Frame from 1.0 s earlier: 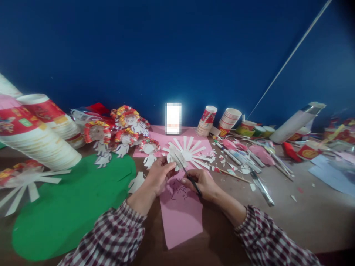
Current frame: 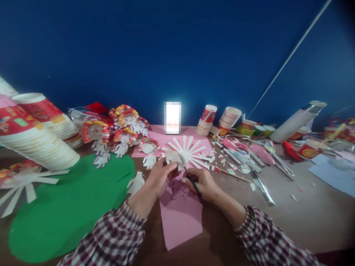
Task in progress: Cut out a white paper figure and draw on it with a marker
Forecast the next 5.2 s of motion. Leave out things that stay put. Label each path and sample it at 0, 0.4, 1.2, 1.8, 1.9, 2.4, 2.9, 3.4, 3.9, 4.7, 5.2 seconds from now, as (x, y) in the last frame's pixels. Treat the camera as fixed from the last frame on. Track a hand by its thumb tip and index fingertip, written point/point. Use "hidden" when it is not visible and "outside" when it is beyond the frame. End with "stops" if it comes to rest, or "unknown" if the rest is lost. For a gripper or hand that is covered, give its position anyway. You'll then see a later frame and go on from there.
right hand: (179, 183)/(186, 184) (180, 181)/(186, 184) (181, 180)/(188, 182) (181, 179)/(187, 181) (181, 178)/(186, 180) (182, 179)/(187, 181) (182, 178)/(187, 180) (182, 178)/(188, 181) (183, 177)/(188, 181) (182, 176)/(190, 181) (182, 173)/(189, 179)

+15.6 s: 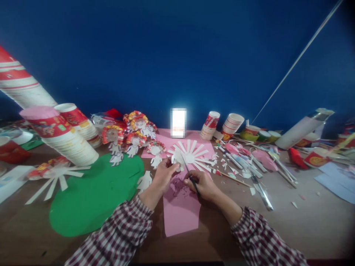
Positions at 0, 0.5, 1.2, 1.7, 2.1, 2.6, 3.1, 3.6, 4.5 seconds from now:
left hand: (181, 164)/(178, 160) (182, 163)/(178, 160) (182, 163)/(177, 161) (179, 162)/(177, 162) (177, 160)/(176, 162) (176, 159)/(176, 162) (180, 161)/(177, 162) stops

